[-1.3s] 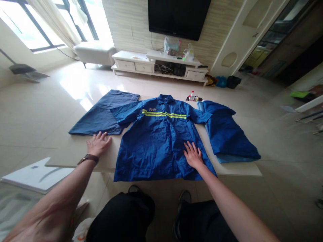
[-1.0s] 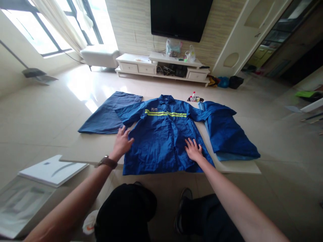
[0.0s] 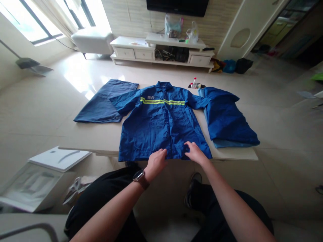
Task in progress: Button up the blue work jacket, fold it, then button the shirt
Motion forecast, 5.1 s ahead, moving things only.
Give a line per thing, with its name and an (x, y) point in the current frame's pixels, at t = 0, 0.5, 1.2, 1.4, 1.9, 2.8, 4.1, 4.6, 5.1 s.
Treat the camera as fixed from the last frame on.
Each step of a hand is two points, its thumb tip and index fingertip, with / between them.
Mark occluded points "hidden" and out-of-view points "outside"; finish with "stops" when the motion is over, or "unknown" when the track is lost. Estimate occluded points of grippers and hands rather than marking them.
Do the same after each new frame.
left hand: (163, 161)/(166, 158) (163, 158)/(167, 154) (164, 150)/(166, 150) (164, 149)/(165, 147) (167, 151)/(167, 149) (167, 161)/(167, 161) (172, 152)/(172, 155) (173, 152)/(174, 154) (174, 153)/(174, 156)
right hand: (187, 153)/(184, 145) (186, 150)/(184, 147) (189, 148)/(185, 146) (188, 148)/(185, 146) (187, 146)/(184, 145) (187, 146)/(182, 145) (177, 151)/(174, 145) (174, 150)/(174, 146) (175, 151)/(174, 152)

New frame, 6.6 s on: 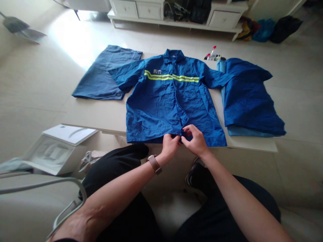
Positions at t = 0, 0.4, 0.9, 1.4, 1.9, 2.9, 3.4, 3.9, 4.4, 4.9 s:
right hand: (183, 136)/(183, 133) (184, 136)/(183, 136) (186, 134)/(186, 137) (186, 134)/(185, 135) (186, 133)/(187, 135) (180, 139)/(175, 130) (178, 140)/(174, 134) (182, 139)/(177, 138) (180, 137)/(179, 138) (181, 133)/(180, 134)

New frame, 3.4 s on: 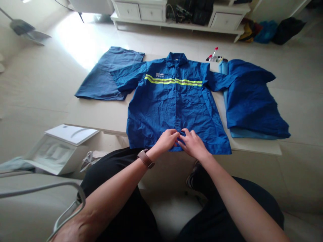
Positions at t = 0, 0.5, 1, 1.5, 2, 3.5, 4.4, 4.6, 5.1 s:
left hand: (178, 135)/(180, 139) (176, 134)/(174, 129) (177, 137)/(178, 135) (182, 136)/(182, 137) (182, 132)/(181, 135) (176, 134)/(177, 130) (180, 133)/(182, 134) stops
right hand: (179, 141)/(176, 135) (184, 140)/(178, 139) (182, 138)/(180, 139) (183, 135)/(182, 135) (182, 135)/(182, 137) (184, 135)/(184, 136) (188, 134)/(185, 136) (186, 134)/(184, 136) (185, 134)/(182, 137)

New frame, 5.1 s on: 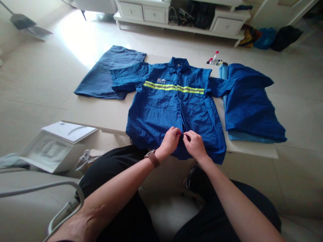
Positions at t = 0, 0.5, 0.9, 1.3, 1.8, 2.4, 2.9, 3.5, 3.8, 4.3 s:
blue work jacket with yellow reflective stripes: (176, 109) (176, 109) (176, 109) (176, 108) (176, 108) (176, 109) (176, 108) (176, 116) (177, 120) (177, 120)
left hand: (178, 135)/(181, 136) (176, 136)/(180, 137) (178, 135)/(181, 136) (182, 134)/(181, 135) (180, 133)/(180, 132) (180, 137)/(179, 132) (181, 138)/(181, 132) (179, 151)/(180, 147) (181, 157)/(181, 152) (178, 138)/(181, 131)

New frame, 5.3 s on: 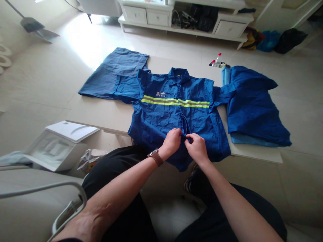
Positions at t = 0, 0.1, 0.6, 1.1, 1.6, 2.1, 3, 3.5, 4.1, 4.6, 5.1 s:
left hand: (178, 136)/(182, 135) (178, 136)/(182, 136) (179, 136)/(184, 136) (183, 135)/(184, 134) (182, 135)/(184, 134) (182, 134)/(184, 132) (183, 136)/(185, 128) (184, 136)/(184, 131) (183, 140)/(186, 132) (185, 140)/(183, 135) (186, 140)/(183, 133)

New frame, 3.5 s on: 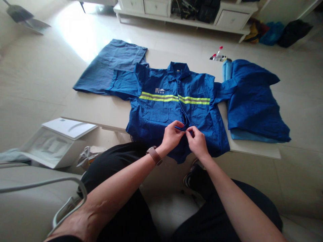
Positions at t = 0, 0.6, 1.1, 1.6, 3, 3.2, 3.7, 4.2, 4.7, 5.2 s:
left hand: (183, 133)/(184, 127) (182, 136)/(186, 128) (184, 137)/(182, 132) (185, 137)/(183, 129) (178, 130)/(181, 129) (176, 121)/(177, 122) (176, 117)/(178, 118) (177, 116)/(180, 116) (180, 113)/(184, 114) (183, 113)/(185, 113)
right hand: (187, 131)/(186, 133) (189, 133)/(187, 130) (190, 134)/(185, 132) (189, 134)/(186, 133) (184, 125)/(185, 121) (180, 123)/(183, 120) (185, 115)/(183, 117) (189, 114)/(188, 117) (188, 112)/(187, 115) (189, 110)/(185, 113)

